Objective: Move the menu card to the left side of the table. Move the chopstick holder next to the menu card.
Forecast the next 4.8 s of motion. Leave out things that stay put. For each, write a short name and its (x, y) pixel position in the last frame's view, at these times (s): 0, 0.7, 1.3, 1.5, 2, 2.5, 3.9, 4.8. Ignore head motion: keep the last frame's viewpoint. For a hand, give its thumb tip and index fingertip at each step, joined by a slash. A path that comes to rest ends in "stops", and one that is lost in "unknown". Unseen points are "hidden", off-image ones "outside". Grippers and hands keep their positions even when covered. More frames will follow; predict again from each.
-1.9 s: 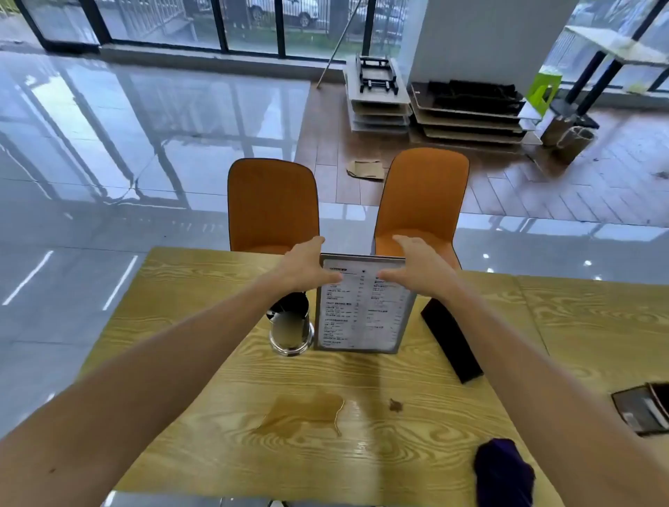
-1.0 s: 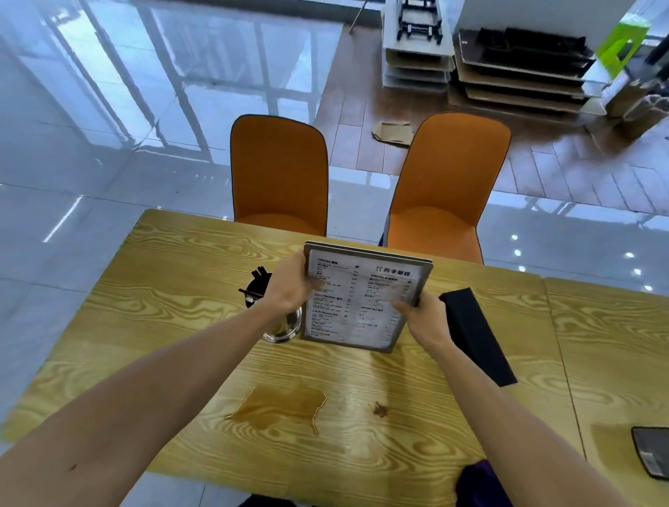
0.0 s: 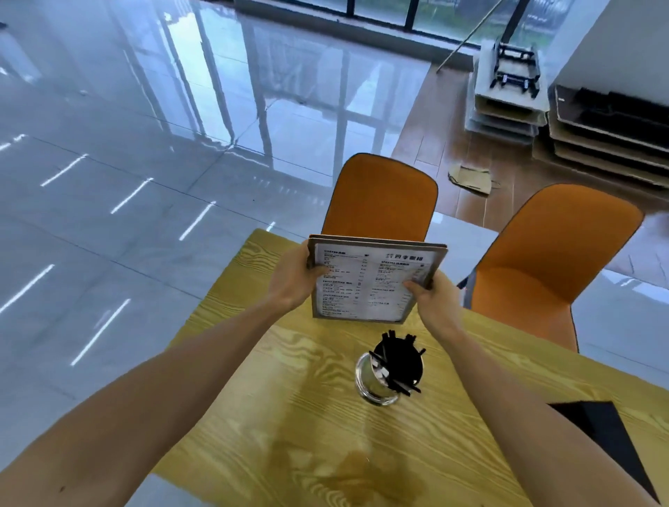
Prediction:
framed menu card: (369, 281) (251, 254) (243, 242) stops
metal chopstick holder with chopsticks: (389, 370) (389, 370) (389, 370) (389, 370) (389, 370) (389, 371) (190, 325) (190, 329)
left hand: (327, 266)/(329, 254) (209, 252)/(205, 238) (199, 240)/(191, 235) (214, 247)/(192, 236) (349, 330)/(324, 284) (389, 401)/(378, 347) (182, 339)/(161, 316) (220, 375)/(207, 364)
right hand: (409, 280)/(413, 270) (286, 239)/(286, 231) (273, 226)/(278, 217) (278, 233)/(287, 212) (376, 286)/(385, 253) (420, 388)/(424, 335) (187, 344)/(191, 307) (242, 343)/(238, 308)

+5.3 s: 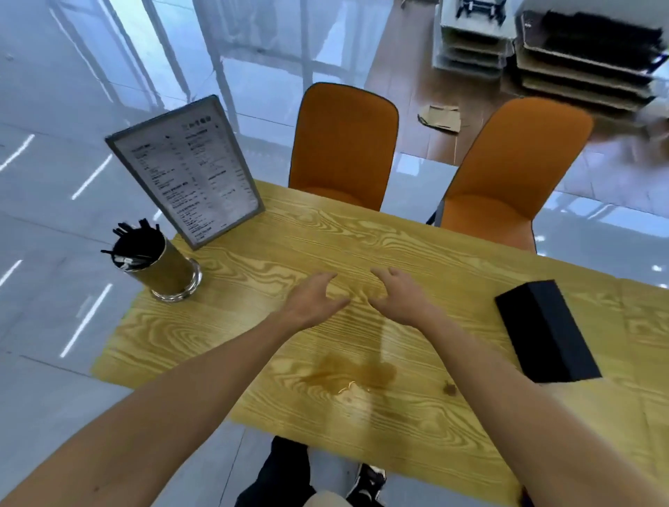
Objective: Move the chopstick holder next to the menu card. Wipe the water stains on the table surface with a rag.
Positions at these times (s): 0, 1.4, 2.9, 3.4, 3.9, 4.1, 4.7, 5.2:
purple rag: hidden (504, 472) (367, 404) (359, 395) (354, 341) (357, 317) (354, 315) (363, 326)
left hand: (351, 297)/(334, 270) (509, 480)/(493, 431) (343, 424)/(336, 410) (345, 408)/(311, 382) (340, 365)/(331, 328) (340, 339)/(343, 302) (341, 326)/(345, 302) (348, 326)/(350, 315)
right hand: (367, 295)/(374, 267) (509, 444)/(512, 457) (385, 448)/(395, 419) (372, 415)/(395, 393) (360, 359)/(369, 331) (362, 335)/(366, 309) (362, 325)/(358, 306) (374, 325)/(372, 322)

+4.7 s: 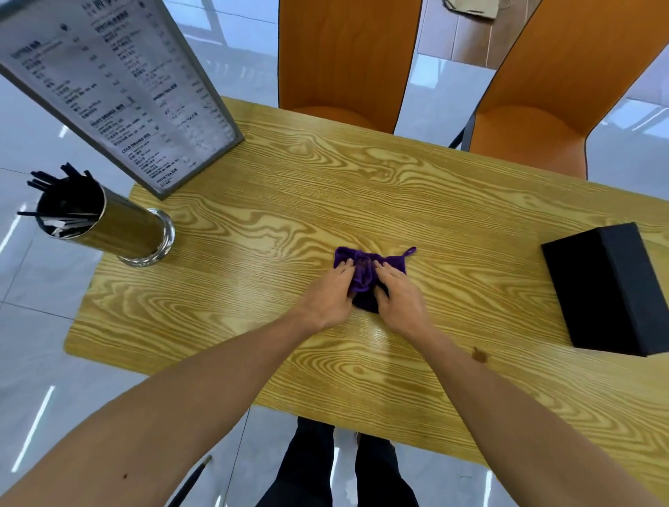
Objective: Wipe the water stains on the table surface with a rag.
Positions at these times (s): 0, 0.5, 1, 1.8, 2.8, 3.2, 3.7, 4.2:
purple rag: (367, 275) (378, 292) (390, 255) (313, 333) (309, 261) (334, 372) (223, 318) (228, 301)
left hand: (351, 290)/(356, 260) (360, 294)/(362, 280) (370, 261)/(379, 240) (305, 367)/(295, 332) (304, 280)/(296, 253) (324, 413)/(322, 374) (216, 351)/(203, 320) (225, 324)/(210, 297)
right hand: (377, 286)/(372, 264) (393, 290)/(390, 287) (393, 276)/(401, 252) (337, 364)/(321, 328) (318, 277)/(317, 251) (344, 388)/(343, 364) (235, 329)/(222, 307) (246, 313)/(227, 289)

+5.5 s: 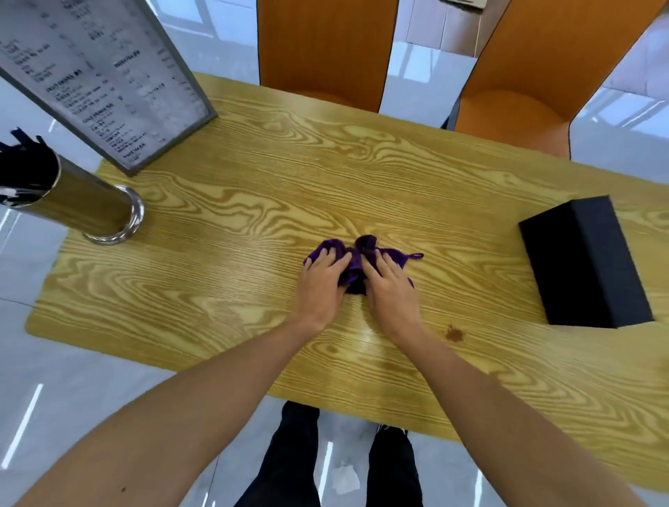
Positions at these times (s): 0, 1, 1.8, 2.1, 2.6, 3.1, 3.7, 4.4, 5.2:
purple rag: (359, 264) (441, 202) (457, 263) (460, 287) (459, 328) (456, 368) (471, 376) (428, 296) (427, 300)
left hand: (344, 283)/(348, 250) (437, 215)/(427, 193) (446, 274)/(441, 259) (445, 297)/(442, 280) (442, 334)/(442, 325) (440, 382)/(441, 379) (465, 386)/(454, 382) (430, 314)/(437, 292) (421, 324)/(432, 291)
right hand: (370, 285)/(365, 258) (464, 220)/(451, 190) (477, 277)/(466, 258) (478, 303)/(468, 283) (475, 346)/(467, 328) (472, 390)/(460, 371) (488, 370)/(477, 350) (457, 298)/(445, 278) (461, 314)/(445, 279)

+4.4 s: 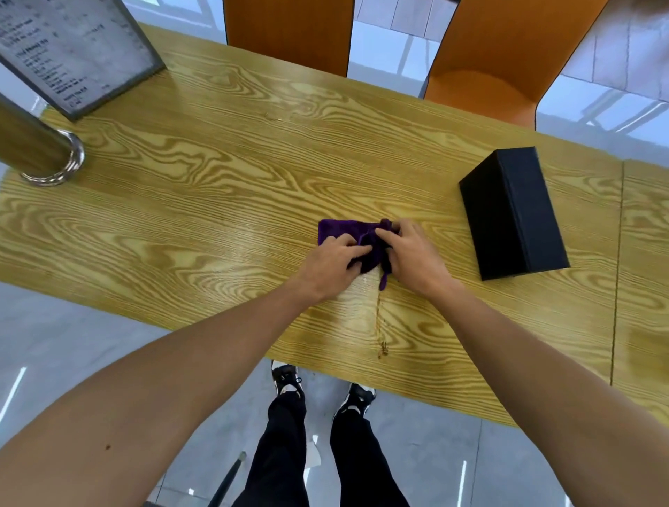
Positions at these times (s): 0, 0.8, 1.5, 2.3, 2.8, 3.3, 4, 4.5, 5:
purple rag: (361, 246) (362, 253) (394, 330) (415, 413) (417, 331) (417, 372) (356, 252) (351, 231) (386, 304)
left hand: (359, 262)/(369, 242) (354, 275)/(366, 242) (381, 339)/(388, 314) (405, 418)/(411, 396) (389, 326)/(397, 303) (395, 367)/(405, 351) (343, 257)/(336, 233) (343, 245)/(346, 210) (376, 317)/(377, 293)
right hand: (389, 249)/(380, 230) (395, 267)/(380, 232) (414, 320)/(392, 298) (443, 401)/(416, 383) (428, 310)/(422, 295) (434, 362)/(428, 349) (375, 239)/(372, 227) (373, 233)/(371, 204) (402, 308)/(399, 283)

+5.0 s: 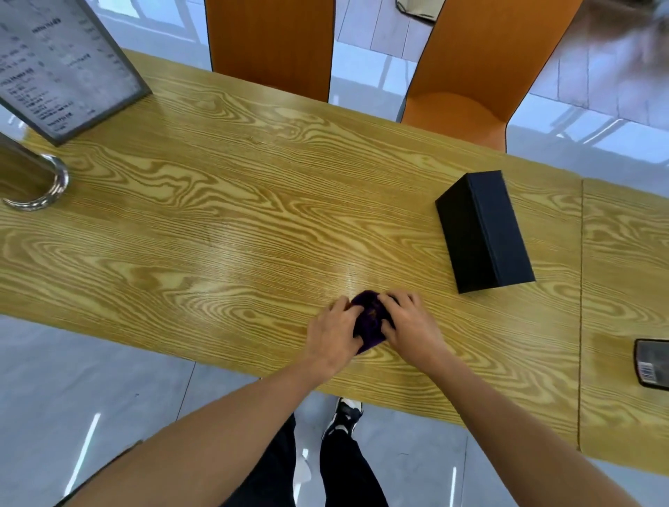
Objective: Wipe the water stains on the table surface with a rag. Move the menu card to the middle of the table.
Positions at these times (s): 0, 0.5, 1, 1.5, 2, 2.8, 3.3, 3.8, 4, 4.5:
framed menu card: (52, 65) (52, 65) (52, 65) (52, 65) (52, 65) (52, 65) (52, 65) (52, 65) (52, 65) (66, 49)
purple rag: (369, 320) (372, 382) (362, 268) (402, 351) (435, 392) (428, 403) hidden hidden hidden hidden
left hand: (360, 332)/(361, 309) (359, 394)/(365, 367) (342, 272)/(349, 250) (385, 368)/(388, 344) (414, 400)/(418, 369) (316, 276)/(293, 251) (113, 85)/(60, 67) (9, 26)/outside (1, 29)/outside outside
right hand: (385, 323)/(381, 298) (387, 387)/(382, 364) (383, 269)/(370, 249) (419, 354)/(408, 331) (438, 396)/(441, 373) (324, 270)/(331, 236) (126, 90)/(157, 49) (38, 12)/outside (38, 10)/outside (57, 4)/outside

